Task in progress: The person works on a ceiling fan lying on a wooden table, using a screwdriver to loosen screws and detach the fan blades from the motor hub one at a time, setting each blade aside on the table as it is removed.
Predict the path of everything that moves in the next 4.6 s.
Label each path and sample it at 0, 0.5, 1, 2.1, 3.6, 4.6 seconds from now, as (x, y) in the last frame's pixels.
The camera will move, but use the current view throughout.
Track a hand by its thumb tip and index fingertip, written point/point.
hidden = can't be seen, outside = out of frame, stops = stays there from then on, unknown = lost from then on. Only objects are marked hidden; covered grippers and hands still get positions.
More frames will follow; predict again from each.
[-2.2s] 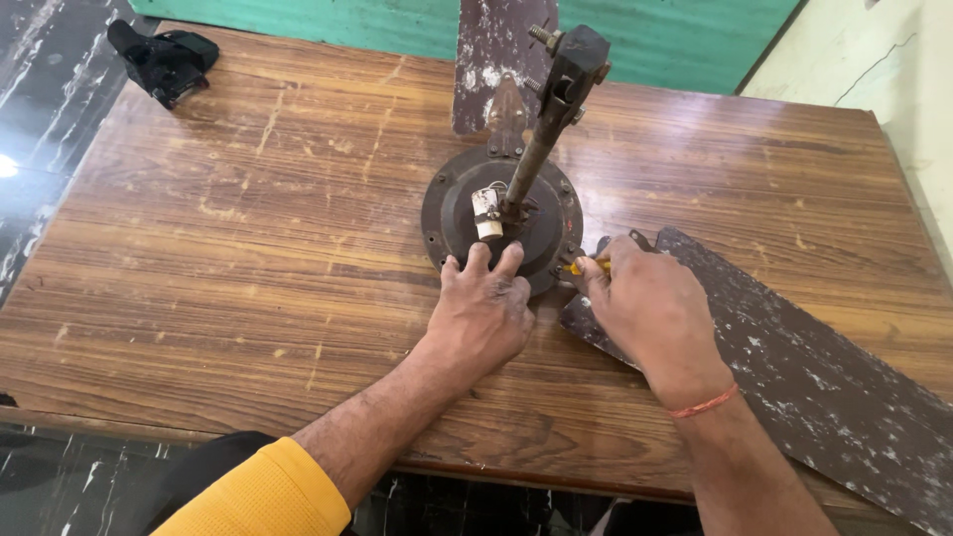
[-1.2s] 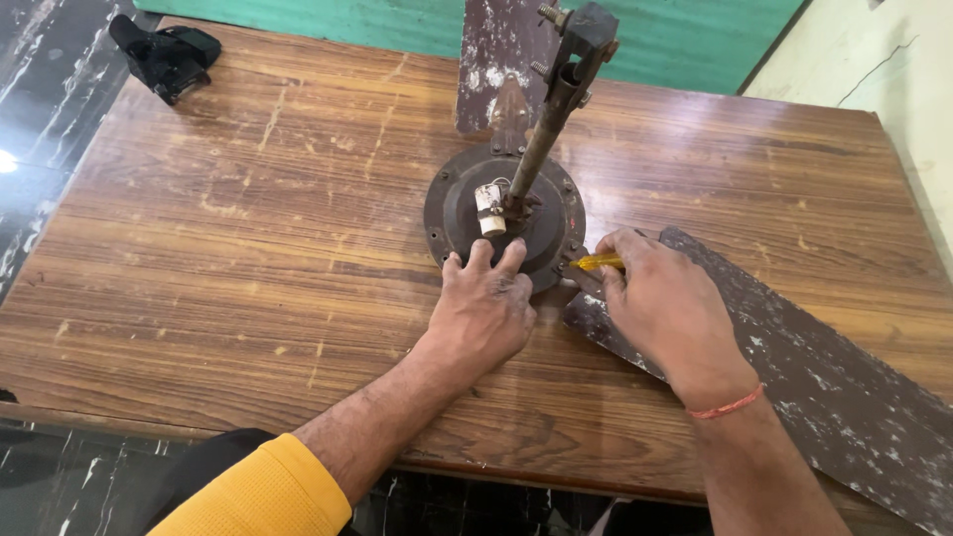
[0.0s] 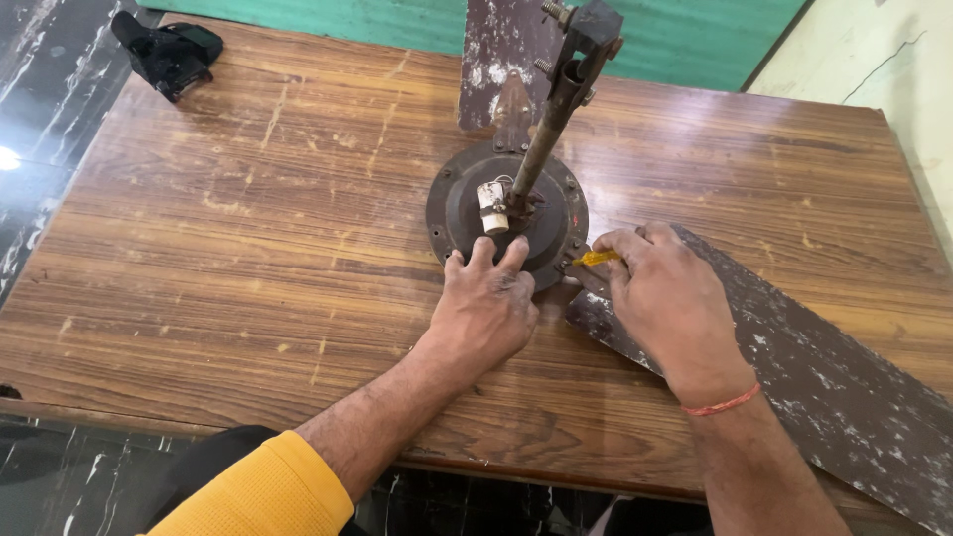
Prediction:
yellow screwdriver: (596, 258) (594, 261) (583, 265) (610, 217) (577, 237) (659, 186)
left hand: (530, 305)/(513, 289) (528, 303)/(515, 288) (528, 303)/(513, 286) (527, 299)/(517, 283) (484, 242)/(487, 201) (530, 281)/(524, 238)
right hand: (611, 266)/(601, 249) (609, 267)/(598, 252) (599, 271)/(590, 256) (616, 237)/(619, 207) (586, 259)/(587, 226) (684, 203)/(664, 191)

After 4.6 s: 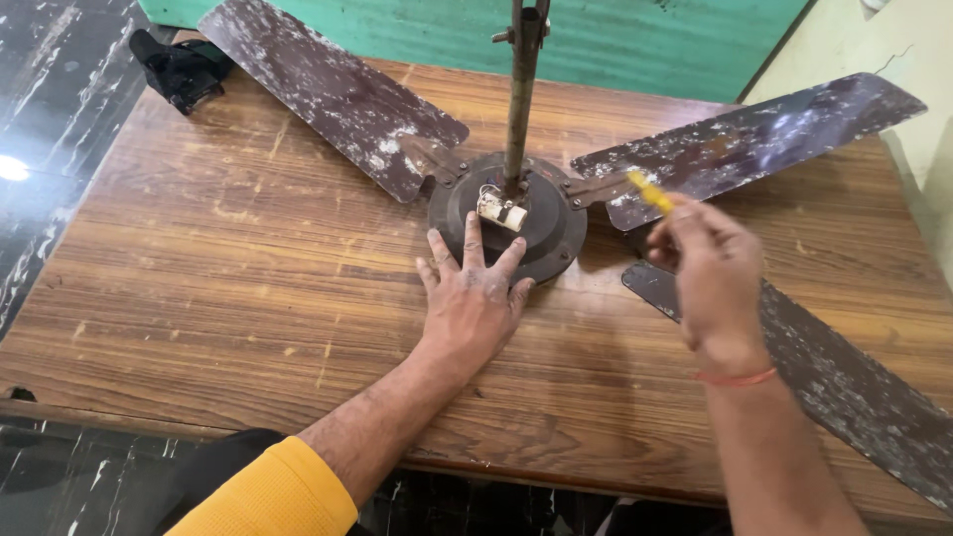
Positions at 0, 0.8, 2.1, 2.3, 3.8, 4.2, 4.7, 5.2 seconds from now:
yellow screwdriver: (652, 192) (646, 242) (613, 281) (613, 286) (574, 281) stops
brown fan blade: (819, 372) (806, 356) (807, 374) (803, 386) (753, 416) stops
left hand: (526, 287)/(520, 244) (538, 298)/(541, 250) (536, 290)/(524, 235) (539, 292)/(527, 236) (526, 311)/(549, 272) stops
right hand: (677, 209)/(657, 197) (626, 260)/(663, 236) (612, 312)/(629, 273) (603, 313)/(621, 271) (561, 301)/(589, 278) stops

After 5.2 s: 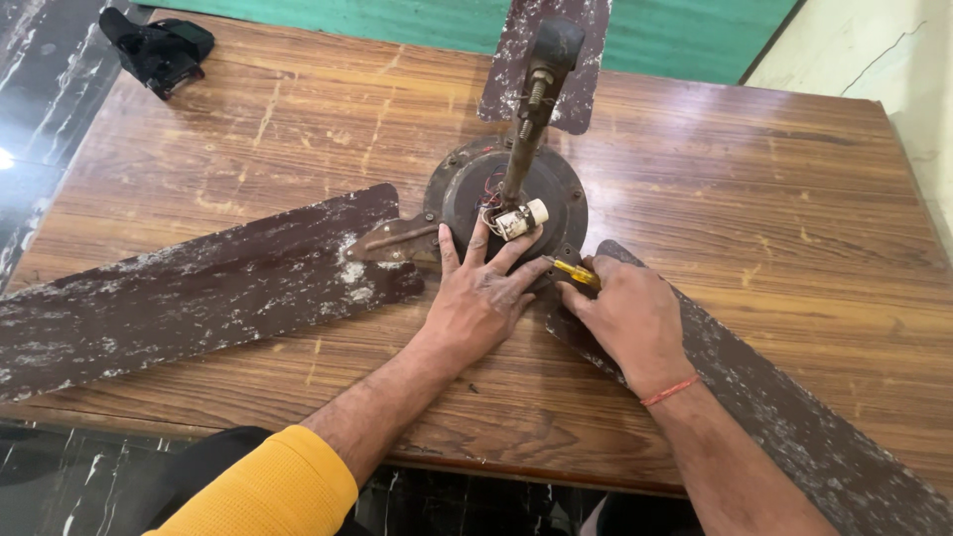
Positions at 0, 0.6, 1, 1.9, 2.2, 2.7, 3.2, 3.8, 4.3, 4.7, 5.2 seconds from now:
yellow screwdriver: (575, 272) (573, 269) (575, 265) (509, 413) (502, 420) (518, 426) stops
small dark screw: hidden hidden hidden hidden hidden hidden hidden (549, 292) (558, 259) (562, 261) (642, 245)
right hand: (562, 289)/(588, 265) (561, 289)/(591, 272) (561, 286)/(591, 269) (524, 424)/(538, 415) (527, 441)/(534, 416) (501, 436)/(517, 393) (448, 389)/(467, 381) (557, 294)/(553, 294) (573, 268)/(562, 251) (574, 266)/(572, 249) (645, 234)/(650, 243)

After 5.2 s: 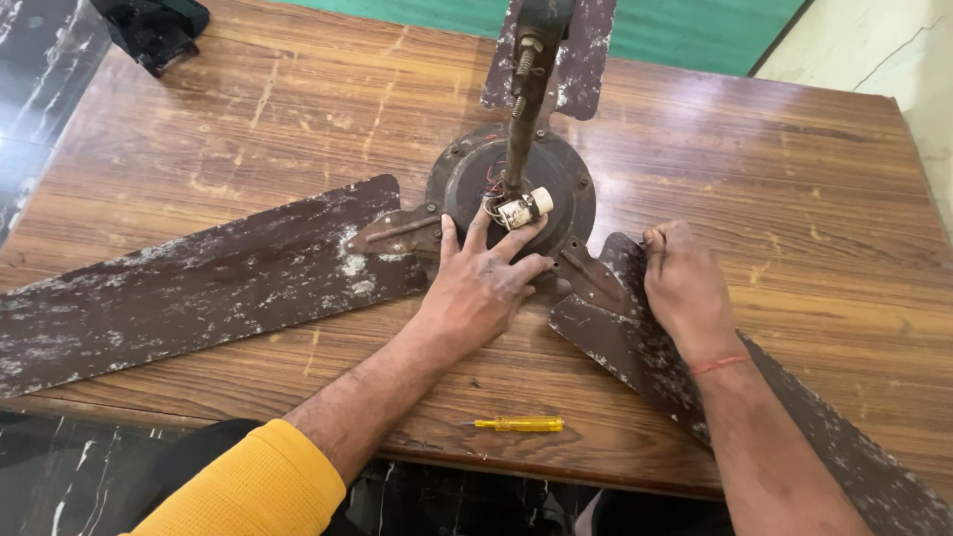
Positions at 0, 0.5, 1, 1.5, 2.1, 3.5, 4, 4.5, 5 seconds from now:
small dark screw: (646, 241) (649, 242) (648, 241) hidden hidden (576, 238) (574, 242) (570, 240) hidden
right hand: (650, 231)/(655, 239) (659, 229)/(666, 239) (656, 230)/(663, 243) (654, 231)/(661, 243) (654, 228)/(661, 249) (590, 242)/(584, 231) (587, 249)/(576, 237) (577, 246)/(574, 230) (562, 246)/(582, 239)

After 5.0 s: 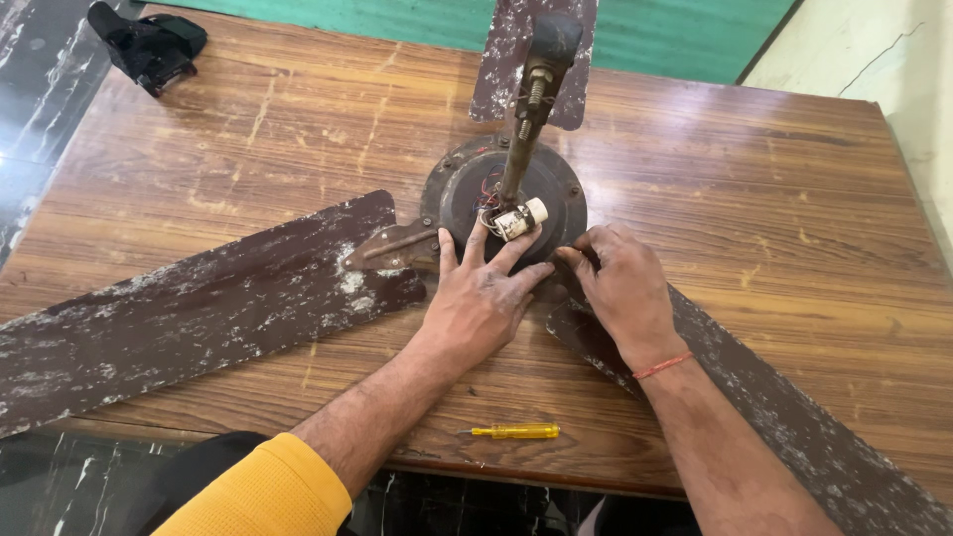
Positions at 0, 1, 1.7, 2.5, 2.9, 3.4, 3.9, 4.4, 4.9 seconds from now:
brown fan blade: (744, 398) (744, 398) (744, 398) (744, 398) (744, 398) (765, 401) (767, 404) (745, 402) (745, 402)
right hand: (559, 254)/(578, 246) (572, 258)/(571, 238) (569, 257)/(579, 233) (567, 256)/(584, 254) (566, 296)/(584, 241) (584, 367)/(611, 256) (586, 366)/(611, 256) (574, 357)/(605, 253) (475, 403)/(472, 385)

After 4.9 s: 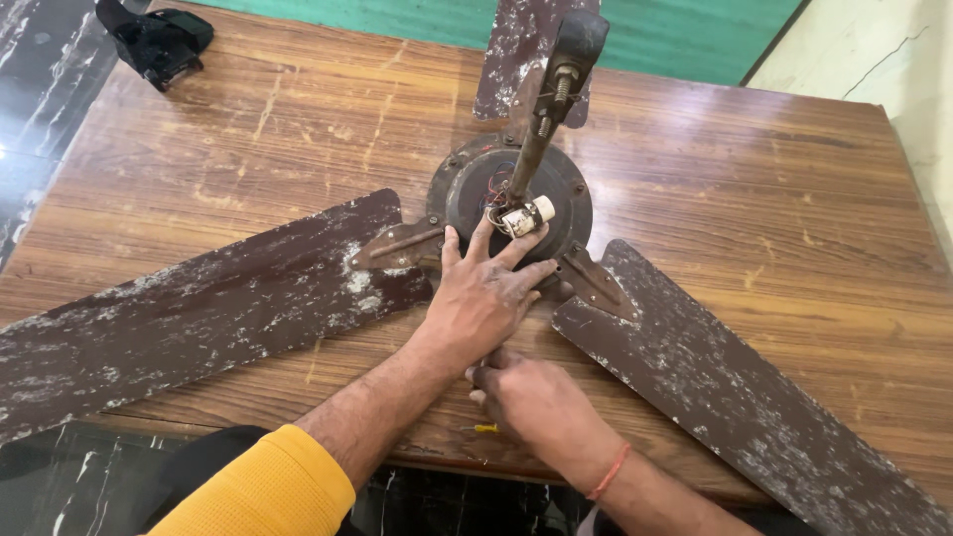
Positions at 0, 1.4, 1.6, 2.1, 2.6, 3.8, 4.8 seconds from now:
yellow screwdriver: (487, 429) (487, 429) (487, 429) (487, 429) (498, 427) (600, 229) (601, 236)
right hand: (478, 400)/(475, 381) (568, 279)/(563, 263) (569, 280)/(565, 260) (574, 285)/(566, 271) (530, 433)/(518, 409) (613, 228)/(617, 192) (606, 244)/(591, 217)

